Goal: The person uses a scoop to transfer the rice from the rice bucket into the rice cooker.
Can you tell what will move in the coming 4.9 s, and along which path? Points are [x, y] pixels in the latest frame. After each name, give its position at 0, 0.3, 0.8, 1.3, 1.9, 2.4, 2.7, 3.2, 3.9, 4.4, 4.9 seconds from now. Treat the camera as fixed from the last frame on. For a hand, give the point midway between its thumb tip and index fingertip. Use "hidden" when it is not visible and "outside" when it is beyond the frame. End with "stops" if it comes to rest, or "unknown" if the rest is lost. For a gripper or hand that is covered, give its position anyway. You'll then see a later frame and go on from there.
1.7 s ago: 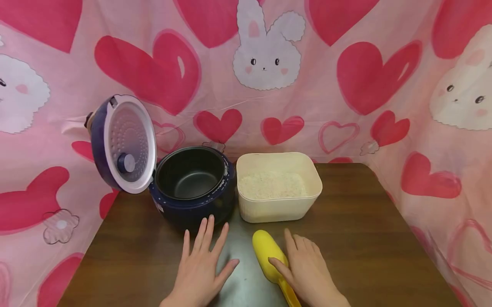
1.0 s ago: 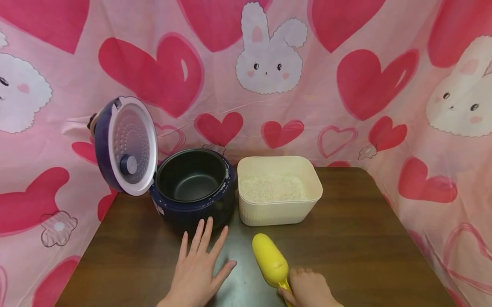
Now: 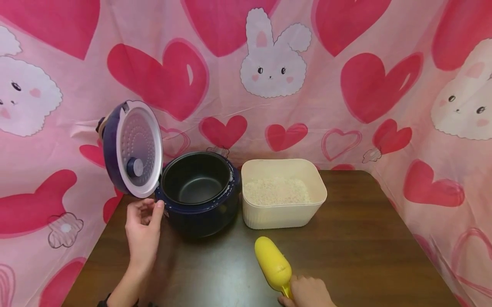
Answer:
yellow plastic scoop: [276, 269] [277, 268] [277, 266] [278, 254] [293, 252] [291, 244] [294, 235] [300, 224] [301, 187] [304, 178] [306, 180]
left hand: [155, 203] [149, 189] [149, 173] stops
right hand: [288, 302] [288, 303] [294, 291] [298, 271] [318, 268] [323, 260] [326, 254] [330, 242] [321, 201] [324, 181] [325, 181]

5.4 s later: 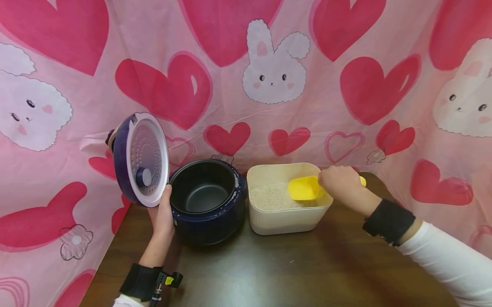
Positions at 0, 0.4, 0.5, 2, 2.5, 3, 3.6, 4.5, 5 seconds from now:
yellow plastic scoop: [309, 188] [303, 189] [301, 189] hidden [282, 194] [282, 194] [289, 188] [277, 177] [253, 172]
right hand: [328, 189] [320, 191] [317, 192] unknown

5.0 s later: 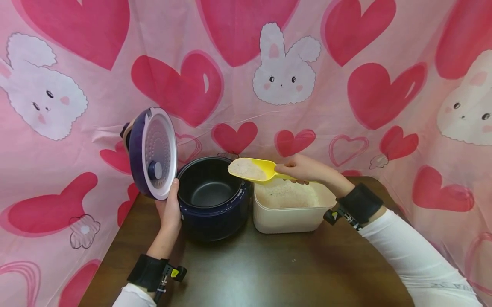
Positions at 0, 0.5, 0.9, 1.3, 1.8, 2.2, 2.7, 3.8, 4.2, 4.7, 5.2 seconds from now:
yellow plastic scoop: [261, 171] [248, 169] [245, 167] [243, 167] [243, 168] [242, 168] [240, 171] [239, 172] [239, 172] [249, 168] [287, 178]
right hand: [282, 177] [267, 173] [263, 172] [260, 171] [259, 172] [258, 172] [254, 173] [252, 176] [254, 176] [267, 176] [310, 188]

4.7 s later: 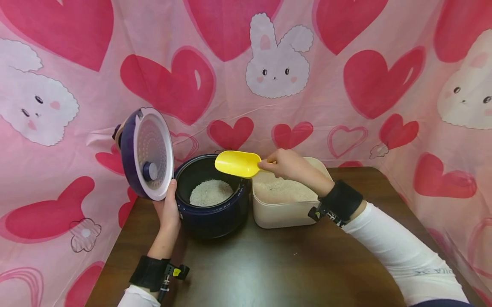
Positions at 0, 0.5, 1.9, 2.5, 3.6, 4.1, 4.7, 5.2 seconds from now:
yellow plastic scoop: [244, 165] [284, 173] [304, 185] [290, 188] [283, 186] [292, 181] [294, 177] [276, 171]
right hand: [263, 171] [307, 182] [317, 188] [301, 192] [305, 191] [316, 188] [319, 187] [297, 178]

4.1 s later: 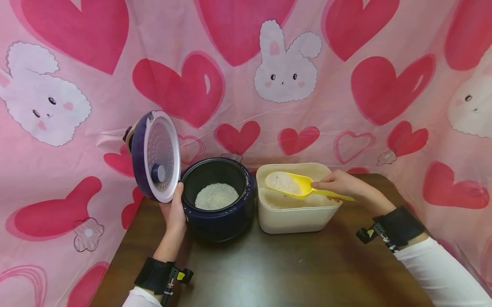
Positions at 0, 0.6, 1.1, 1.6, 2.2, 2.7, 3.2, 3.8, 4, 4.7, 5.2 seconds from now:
yellow plastic scoop: [298, 186] [301, 181] [283, 175] [262, 168] [250, 167] [248, 166] [245, 165] [244, 164] [243, 165] [241, 165] [238, 165]
right hand: [323, 194] [326, 192] [304, 183] [280, 173] [268, 169] [265, 167] [261, 166] [260, 166] [259, 166] [256, 166] [254, 168]

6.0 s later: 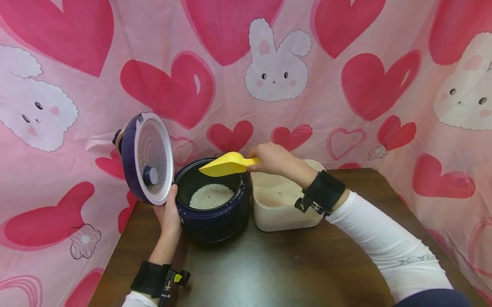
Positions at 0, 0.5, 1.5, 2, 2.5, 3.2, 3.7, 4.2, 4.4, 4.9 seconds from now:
yellow plastic scoop: [231, 164] [250, 159] [312, 177] [312, 181] [309, 185] [294, 191] [287, 192] [283, 193] [285, 192] [287, 189]
right hand: [249, 168] [267, 165] [328, 178] [326, 183] [318, 186] [305, 192] [299, 193] [296, 194] [298, 193] [305, 191]

